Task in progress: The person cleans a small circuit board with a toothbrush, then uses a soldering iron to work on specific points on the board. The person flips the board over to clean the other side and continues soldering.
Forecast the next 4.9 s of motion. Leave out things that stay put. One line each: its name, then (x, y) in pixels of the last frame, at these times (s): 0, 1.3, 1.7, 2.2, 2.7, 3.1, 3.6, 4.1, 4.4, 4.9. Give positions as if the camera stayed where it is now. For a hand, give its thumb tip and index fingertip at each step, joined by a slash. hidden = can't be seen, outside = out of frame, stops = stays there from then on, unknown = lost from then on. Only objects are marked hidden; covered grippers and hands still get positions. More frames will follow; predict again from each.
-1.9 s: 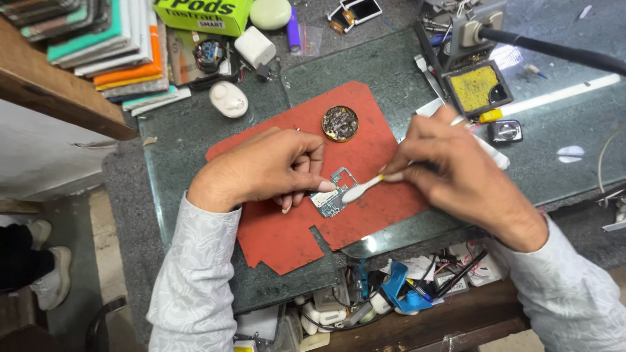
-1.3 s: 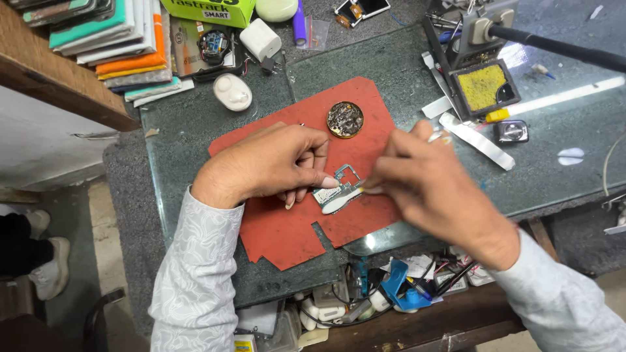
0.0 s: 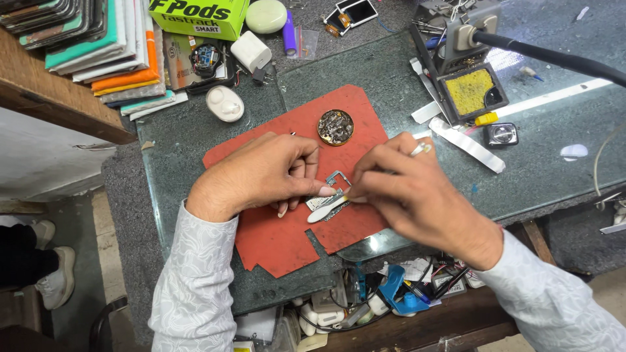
white and yellow toothbrush: (367, 186) (360, 187) (383, 170) (400, 164) (400, 158) (368, 180) (372, 178) (375, 180) (365, 185) (373, 182)
right hand: (366, 200)/(358, 199) (362, 200)/(353, 200) (387, 178)/(375, 182) (394, 173)/(387, 173) (392, 169)/(386, 168) (371, 194)/(363, 195) (373, 194)/(368, 190) (375, 193)/(367, 192) (364, 200)/(358, 199) (374, 196)/(365, 196)

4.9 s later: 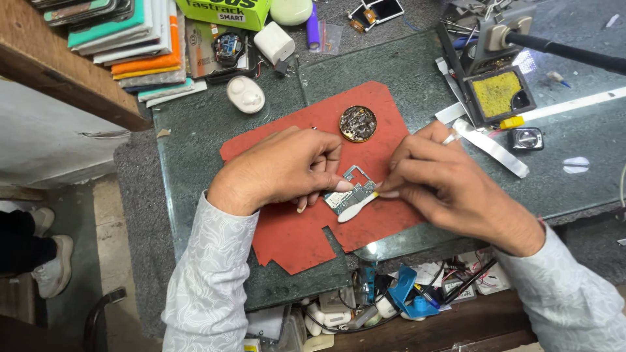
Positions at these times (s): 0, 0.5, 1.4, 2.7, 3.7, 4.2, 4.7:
white and yellow toothbrush: (396, 180) (409, 169) (405, 168) (413, 158) (408, 170) (385, 192) (390, 185)
left hand: (351, 188)/(317, 178) (349, 187)/(319, 178) (350, 184)/(321, 176) (351, 175)/(328, 169) (354, 182)/(328, 173) stops
right hand: (396, 194)/(388, 193) (409, 180)/(397, 177) (403, 182)/(398, 179) (404, 172)/(395, 160) (396, 189)/(397, 178) (375, 210)/(373, 203) (384, 202)/(378, 197)

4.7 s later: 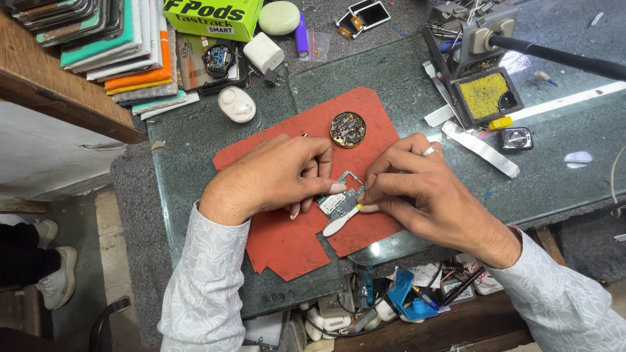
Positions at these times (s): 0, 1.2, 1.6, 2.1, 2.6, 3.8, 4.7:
white and yellow toothbrush: (378, 193) (429, 185) (424, 206) (403, 205) (386, 196) (373, 225) (439, 237)
small blue-green circuit board: (341, 198) (348, 200) (349, 200) (350, 199) (352, 193) stops
left hand: (341, 188)/(317, 181) (337, 221)/(352, 173) (336, 225)/(350, 175) (337, 224)/(351, 177) (352, 220)/(350, 170) (356, 226)/(328, 165) (357, 231)/(330, 168)
right hand: (372, 209)/(366, 205) (428, 194)/(414, 177) (428, 218)/(422, 182) (399, 218)/(389, 176) (392, 216)/(382, 171) (375, 260)/(370, 197) (447, 264)/(437, 215)

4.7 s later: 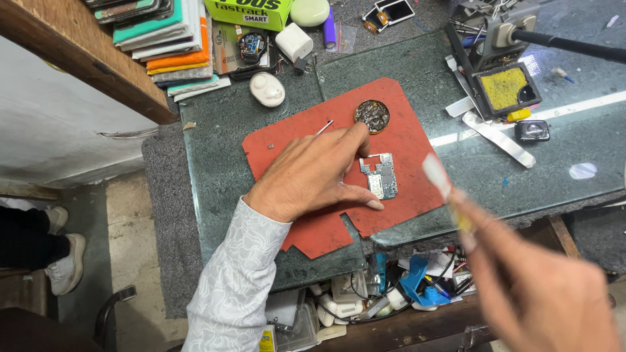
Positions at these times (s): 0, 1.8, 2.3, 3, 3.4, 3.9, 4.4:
white and yellow toothbrush: (462, 220) (431, 169) (469, 160) (457, 164) (462, 139) (434, 140) (424, 145)
small blue-green circuit board: (379, 177) (374, 195) (394, 193) (385, 192) (378, 151) (363, 143) (356, 146)
left hand: (381, 211)/(356, 149) (358, 207)/(372, 170) (374, 213)/(393, 167) (390, 214)/(371, 168) (381, 141)/(382, 143) (361, 129)/(385, 131) (351, 128)/(378, 134)
right hand: (468, 246)/(461, 199) (443, 150)/(458, 158) (450, 134)/(478, 155) (435, 180)/(437, 151) (445, 140)/(438, 126) (441, 151)/(416, 115) (427, 158)/(409, 128)

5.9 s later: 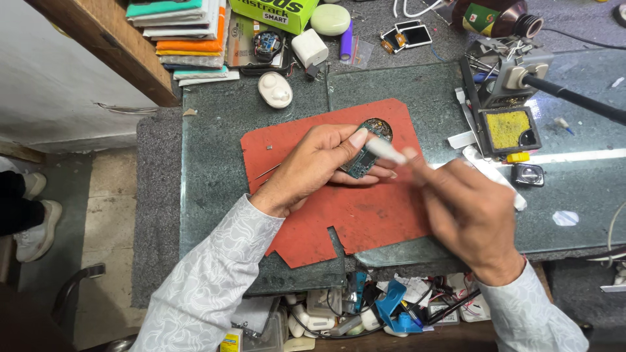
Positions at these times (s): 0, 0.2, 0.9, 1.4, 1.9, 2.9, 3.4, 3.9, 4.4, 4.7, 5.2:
white and yellow toothbrush: (421, 168) (425, 166) (443, 167) (431, 153) (440, 150) stops
small blue-green circuit board: (361, 155) (363, 156) (321, 146) (365, 205) (379, 199) (361, 193) (360, 191) (361, 184) stops
black-handled soldering iron: (577, 100) (577, 100) (577, 100) (577, 100) (584, 106) (498, 242) (431, 254) (423, 254) (425, 249) stops
left hand: (360, 134)/(384, 150) (362, 136)/(386, 149) (294, 85)/(338, 145) (393, 187)/(391, 168) (389, 190)/(385, 170) (373, 172)/(382, 163) (374, 187)/(374, 171) (374, 177)/(369, 163) (378, 180)/(368, 163) stops
right hand: (424, 182)/(407, 160) (430, 177)/(420, 158) (438, 166)/(440, 146) (444, 163)/(442, 121) (544, 140)/(601, 109) (455, 203)/(446, 184) (396, 229)/(409, 220) (389, 230)/(396, 220) (391, 226)/(401, 220) stops

